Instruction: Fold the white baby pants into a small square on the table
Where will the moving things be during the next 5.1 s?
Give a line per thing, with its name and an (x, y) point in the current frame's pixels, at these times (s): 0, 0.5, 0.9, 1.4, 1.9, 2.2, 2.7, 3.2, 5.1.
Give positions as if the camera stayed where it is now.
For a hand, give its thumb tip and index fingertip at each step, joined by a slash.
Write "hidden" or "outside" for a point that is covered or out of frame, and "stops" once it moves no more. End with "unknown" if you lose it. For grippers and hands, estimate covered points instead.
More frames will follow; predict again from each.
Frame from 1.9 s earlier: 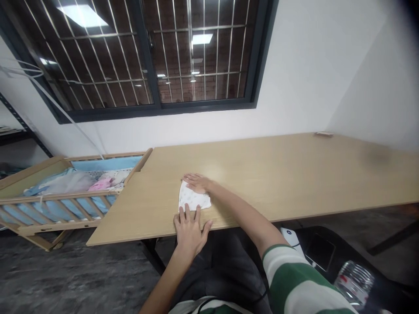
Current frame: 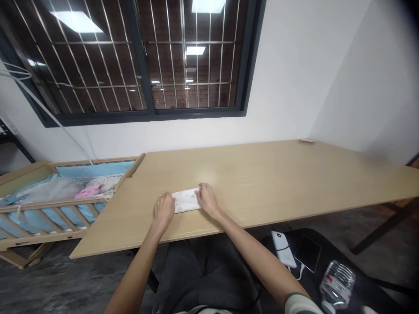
white patterned baby pants: (186, 201) (186, 199) (186, 202) (187, 197) (185, 203) (186, 205) (185, 200) (185, 204) (98, 313)
left hand: (173, 197)/(171, 196) (192, 206)/(184, 194) (186, 213)/(178, 198) (177, 201)/(180, 196) (181, 209)/(174, 203) (183, 211)/(177, 206) (197, 228)/(189, 220) (197, 228)/(190, 213) unknown
right hand: (198, 190)/(198, 186) (188, 205)/(185, 195) (194, 207)/(192, 192) (197, 202)/(191, 192) (184, 190)/(188, 180) (185, 192)/(183, 184) (179, 219)/(170, 212) (184, 195)/(181, 188) (104, 292)/(106, 290)

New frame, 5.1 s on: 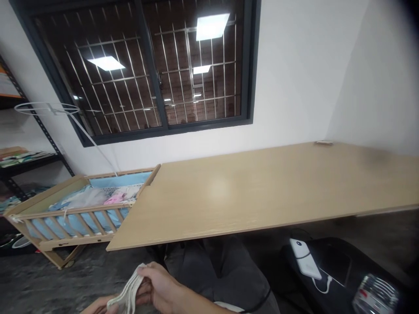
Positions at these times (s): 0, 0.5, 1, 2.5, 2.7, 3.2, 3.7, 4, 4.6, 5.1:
white patterned baby pants: (130, 292) (133, 294) (173, 239) (203, 203) (204, 206) (196, 206) (190, 213) stops
right hand: (134, 276)/(135, 276) (169, 263)/(164, 259) (210, 216)/(196, 209) (216, 181)/(216, 181) (217, 181)/(216, 181) (209, 175)/(210, 172) (187, 182)/(187, 177) (185, 186)/(184, 182) (170, 207)/(166, 198) (178, 210)/(173, 202)

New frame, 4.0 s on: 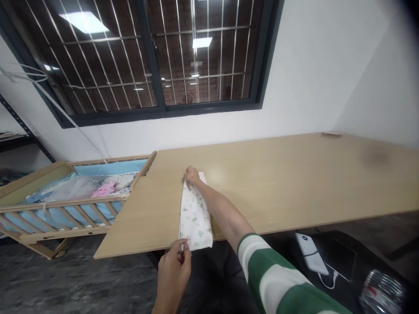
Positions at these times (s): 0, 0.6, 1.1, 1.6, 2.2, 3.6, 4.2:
white patterned baby pants: (195, 214) (196, 214) (195, 215) (199, 207) (203, 207) (207, 203) (209, 199)
left hand: (186, 244)/(188, 242) (209, 252)/(203, 232) (211, 253)/(206, 232) (220, 247)/(211, 227) (201, 246)/(204, 237) (194, 184)/(197, 185) (208, 198)/(203, 193)
right hand: (187, 178)/(186, 174) (174, 208)/(168, 195) (181, 208)/(175, 198) (188, 181)/(186, 175) (203, 209)/(199, 204) (215, 183)/(213, 184) (205, 185)/(203, 175)

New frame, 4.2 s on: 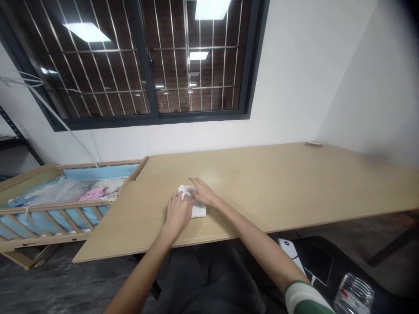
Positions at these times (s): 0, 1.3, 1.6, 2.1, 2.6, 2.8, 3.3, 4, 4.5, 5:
white patterned baby pants: (192, 201) (188, 202) (189, 205) (189, 208) (191, 203) (189, 204) (192, 203) (192, 199) (185, 203) (179, 205)
left hand: (190, 200)/(187, 196) (182, 217)/(184, 214) (180, 217)/(182, 220) (178, 215)/(178, 218) (177, 202)/(176, 203) (186, 199)/(177, 190) (191, 206)/(183, 196) (181, 206)/(184, 198) (180, 208)/(174, 202) (196, 222)/(187, 210)
right hand: (189, 189)/(187, 178) (190, 199)/(190, 194) (202, 228)/(194, 213) (202, 209)/(199, 207) (202, 198)/(205, 190) (198, 196)/(196, 184) (197, 201)/(196, 192) (202, 202)/(194, 192) (186, 190)/(187, 181) (177, 204)/(170, 198)

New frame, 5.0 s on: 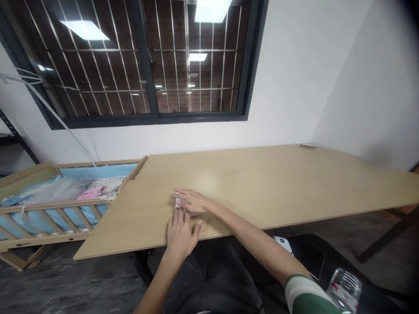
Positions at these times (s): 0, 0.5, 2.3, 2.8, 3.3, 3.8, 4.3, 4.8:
white patterned baby pants: (179, 204) (183, 205) outside outside outside (172, 237) (196, 210) (192, 208)
right hand: (177, 203)/(171, 197) (181, 208)/(174, 202) (106, 310)/outside (127, 290)/outside (157, 269)/(152, 259) (212, 197)/(208, 189) (214, 177)/(210, 175) (209, 184)/(206, 177)

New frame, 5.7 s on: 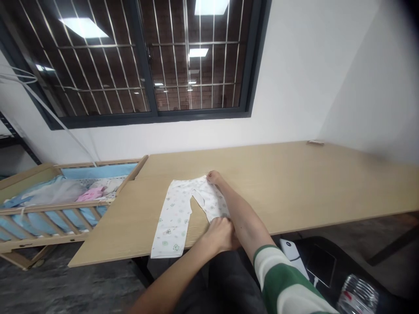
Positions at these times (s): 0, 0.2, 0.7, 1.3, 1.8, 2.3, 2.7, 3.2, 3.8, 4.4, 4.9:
white patterned baby pants: (189, 208) (190, 206) (190, 206) (178, 213) (175, 218) (173, 209) (173, 217) (179, 211) (178, 211) (179, 207) (184, 200)
left hand: (239, 239)/(234, 237) (239, 238)/(234, 236) (233, 236)/(233, 234) (179, 244)/(182, 241) (163, 251)/(165, 246) (181, 260)/(172, 241) (178, 261)/(171, 238) (189, 251)/(180, 230) (162, 255)/(173, 245) (163, 208)/(170, 202) (183, 186)/(180, 181)

